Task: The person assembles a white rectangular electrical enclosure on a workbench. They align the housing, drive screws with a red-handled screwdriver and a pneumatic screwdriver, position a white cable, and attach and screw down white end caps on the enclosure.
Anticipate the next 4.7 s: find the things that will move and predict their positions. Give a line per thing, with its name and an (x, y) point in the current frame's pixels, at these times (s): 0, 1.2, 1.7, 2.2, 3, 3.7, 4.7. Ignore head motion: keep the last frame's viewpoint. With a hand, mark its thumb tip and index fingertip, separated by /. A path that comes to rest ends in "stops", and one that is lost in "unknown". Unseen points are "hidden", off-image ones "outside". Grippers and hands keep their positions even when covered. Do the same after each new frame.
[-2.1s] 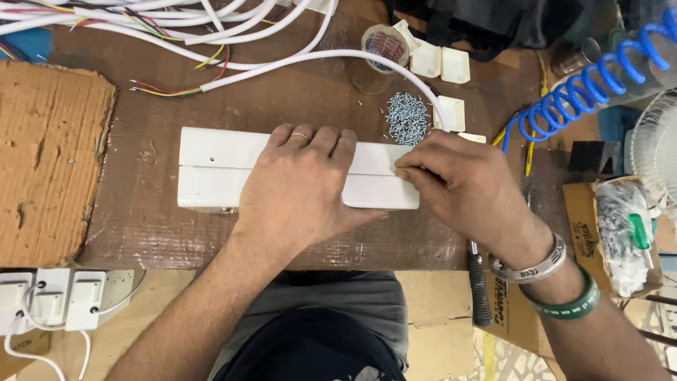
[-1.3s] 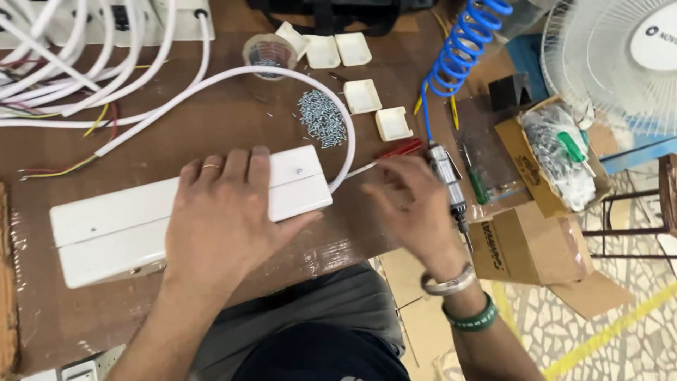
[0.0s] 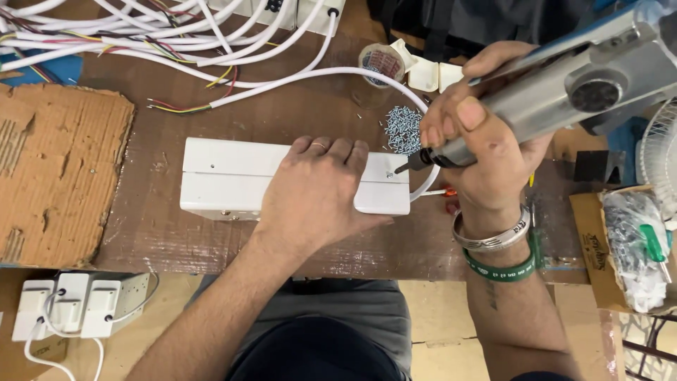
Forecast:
silver pneumatic screwdriver: (550, 95) (544, 102) (547, 114) (546, 122) (583, 102) (587, 263) (511, 220)
left hand: (389, 217)/(350, 146) (393, 215)/(353, 149) (393, 215)/(359, 147) (392, 216)/(359, 148) (395, 211)/(357, 148) (462, 336)/(463, 339) (382, 168)/(329, 172)
right hand: (462, 106)/(483, 67) (458, 144)/(458, 96) (449, 164)/(452, 129) (443, 169)/(447, 133) (491, 120)/(491, 115) (596, 255)/(567, 234) (462, 189)/(467, 186)

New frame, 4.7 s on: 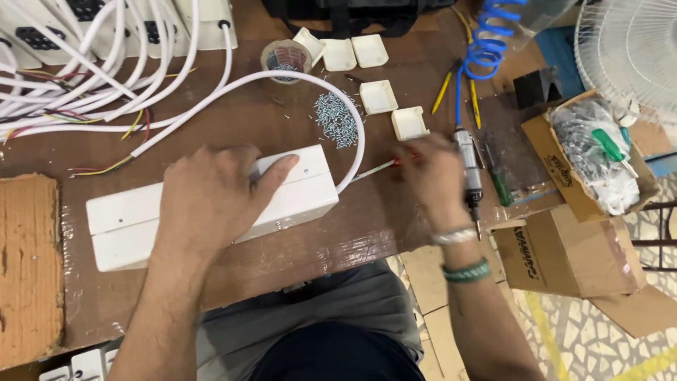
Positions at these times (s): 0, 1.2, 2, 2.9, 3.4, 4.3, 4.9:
white rectangular enclosure: (214, 208) (219, 205) (217, 203) (222, 204) (222, 207) (216, 211) (201, 202)
silver pneumatic screwdriver: (469, 169) (469, 169) (469, 169) (469, 169) (469, 169) (469, 169) (462, 138)
left hand: (290, 160)/(244, 181) (290, 157)/(245, 177) (287, 153)/(239, 185) (288, 154)/(239, 189) (287, 155)/(237, 192) (293, 163)/(250, 186) (34, 226)/(79, 184)
right hand: (399, 151)/(404, 146) (347, 144)/(349, 137) (499, 241)/(501, 234) (496, 239)/(497, 236) (496, 237)/(498, 234) (506, 204)/(513, 207) (464, 144)/(462, 134)

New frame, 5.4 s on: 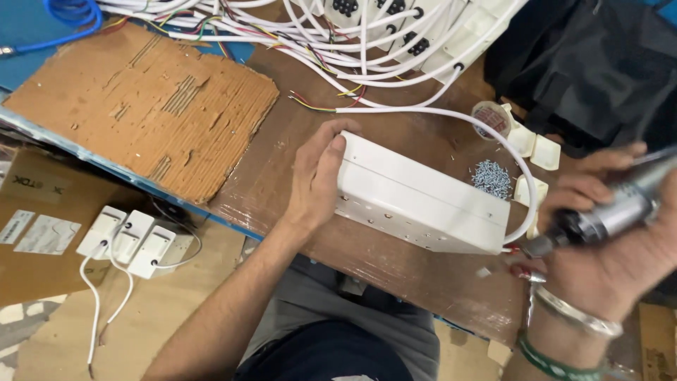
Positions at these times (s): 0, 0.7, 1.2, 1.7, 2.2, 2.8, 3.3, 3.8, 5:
white rectangular enclosure: (419, 195) (407, 192) (407, 192) (402, 190) (401, 193) (398, 191) (398, 191) (422, 205) (400, 204)
silver pneumatic screwdriver: (624, 210) (456, 74) (439, 70) (427, 71) (426, 83) (406, 88) (396, 75) (630, 170) (670, 325)
left hand: (339, 146)/(359, 131) (338, 145)/(353, 139) (340, 146)/(354, 137) (336, 143)/(353, 141) (333, 142)/(352, 140) (335, 143)/(353, 140) (335, 141)/(354, 139) (339, 159)/(354, 140) (359, 164)/(348, 161)
right hand: outside/(650, 147) (433, 58)/(441, 36) (412, 67)/(424, 39) (381, 93)/(384, 63) (383, 106)/(398, 79) (384, 108)/(401, 86) (372, 97)/(385, 65) (656, 132)/(631, 106) (554, 308)/(564, 288)

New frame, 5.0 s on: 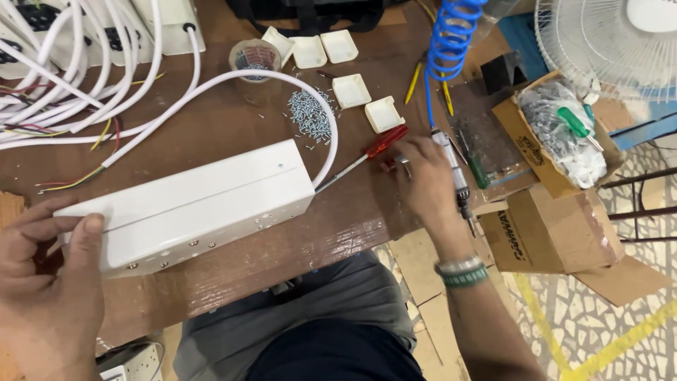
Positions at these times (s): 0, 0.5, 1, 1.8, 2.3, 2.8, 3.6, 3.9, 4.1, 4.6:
white rectangular enclosure: (190, 212) (231, 199) (267, 188) (222, 194) (223, 192) (224, 192) (209, 191) (212, 192) (208, 189) (216, 194)
red-handled screwdriver: (366, 156) (399, 155) (469, 194) outside outside outside outside outside outside (40, 66)
right hand: (402, 163)/(397, 142) (411, 161)/(411, 161) (463, 211)/(473, 182) outside outside unknown

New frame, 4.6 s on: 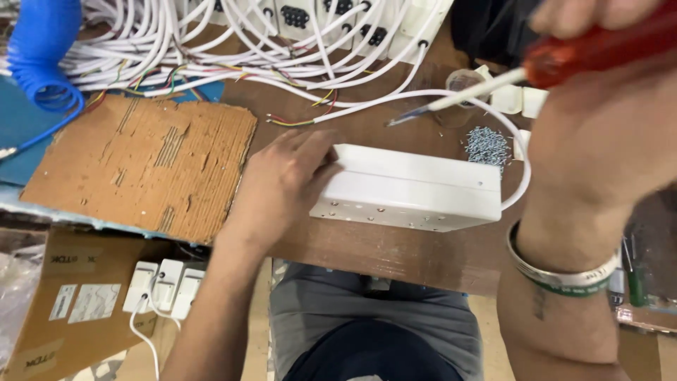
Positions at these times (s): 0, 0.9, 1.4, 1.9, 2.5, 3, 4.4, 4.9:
white rectangular enclosure: (404, 187) (384, 183) stops
red-handled screwdriver: (526, 73) (491, 187) (488, 180) (499, 173) (562, 162) (437, 268) (529, 244) (536, 238)
small silver screw: hidden hidden hidden hidden hidden (411, 231) (381, 236) (386, 226)
left hand: (335, 165)/(332, 138) (230, 148)/(221, 137) (245, 140)/(229, 128) (251, 160)/(237, 149) (243, 167)/(236, 160) (394, 245)/(405, 233) (374, 250)/(375, 236) (375, 235)/(381, 227)
right hand: (673, 2)/(611, 12) (485, 199)/(497, 196) (484, 181)/(488, 186) (485, 175)/(498, 172) (539, 157)/(547, 149) (419, 242)/(417, 233) outside/(675, 235) (676, 224)/(672, 231)

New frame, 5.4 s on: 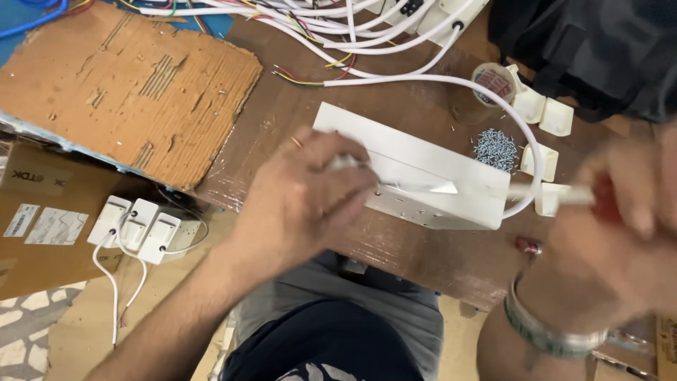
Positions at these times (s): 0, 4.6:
left hand: (370, 189)/(374, 183) (320, 123)/(353, 116)

